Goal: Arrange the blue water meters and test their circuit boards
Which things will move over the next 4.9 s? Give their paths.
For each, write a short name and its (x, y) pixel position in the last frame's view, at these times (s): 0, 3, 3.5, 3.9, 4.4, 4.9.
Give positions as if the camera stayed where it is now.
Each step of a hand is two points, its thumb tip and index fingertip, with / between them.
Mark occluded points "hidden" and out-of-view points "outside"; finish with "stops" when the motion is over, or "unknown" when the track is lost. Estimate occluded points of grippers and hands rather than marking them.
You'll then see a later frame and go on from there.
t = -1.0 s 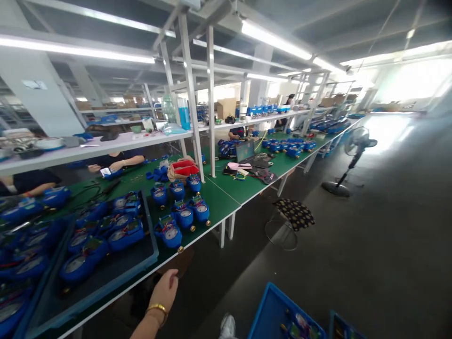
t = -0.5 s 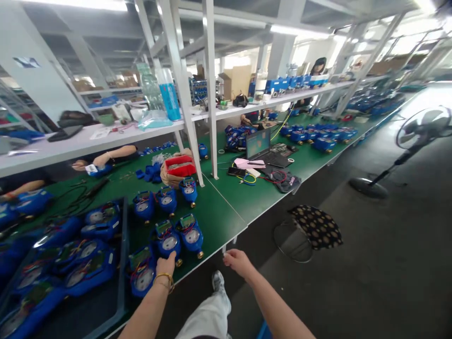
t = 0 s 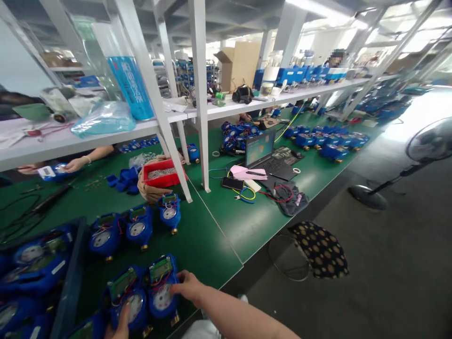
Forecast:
blue water meter: (162, 287) (271, 210) stops
blue water meter: (88, 330) (237, 232) stops
blue water meter: (169, 212) (169, 212) (169, 209) (195, 212) (219, 189) (220, 190)
right hand: (170, 292)/(174, 279) (246, 243)/(240, 233) (250, 246)/(240, 232) (253, 246)/(240, 230) (253, 246)/(239, 229) (254, 247)/(241, 233)

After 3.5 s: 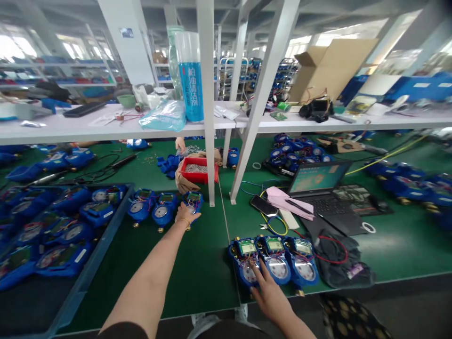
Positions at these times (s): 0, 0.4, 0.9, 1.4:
blue water meter: (191, 203) (212, 218) (245, 205) (245, 207)
left hand: (195, 209)/(188, 203) (211, 226)/(205, 218) (247, 212)/(239, 205) (199, 207)/(188, 196)

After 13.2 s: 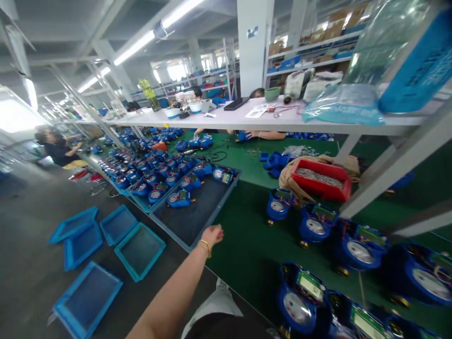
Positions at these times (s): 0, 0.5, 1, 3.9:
blue water meter: (180, 199) (179, 195) (181, 203) (251, 191)
blue water meter: (224, 174) (224, 174) (224, 174) (229, 218)
left hand: (222, 228)/(222, 229) (177, 195)/(176, 192) (184, 205)/(184, 200) (225, 211)/(226, 209)

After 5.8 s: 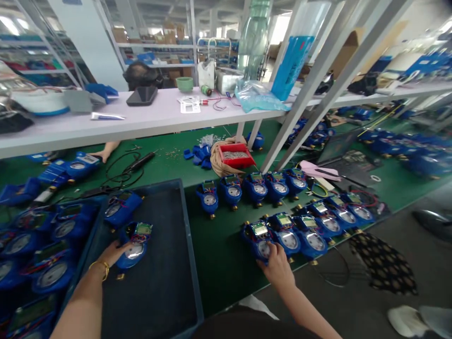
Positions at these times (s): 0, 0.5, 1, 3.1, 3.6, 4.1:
blue water meter: (260, 238) (261, 239) (262, 241) (252, 232) hidden hidden
blue water meter: (133, 245) (151, 267) hidden (231, 245) stops
blue water meter: (122, 207) (122, 207) (122, 207) (140, 230) (150, 310) hidden
blue plastic tray: (141, 264) (141, 264) (141, 264) (141, 264) (141, 264) (164, 286)
left hand: (133, 236)/(126, 240) (140, 272)/(147, 270) unknown

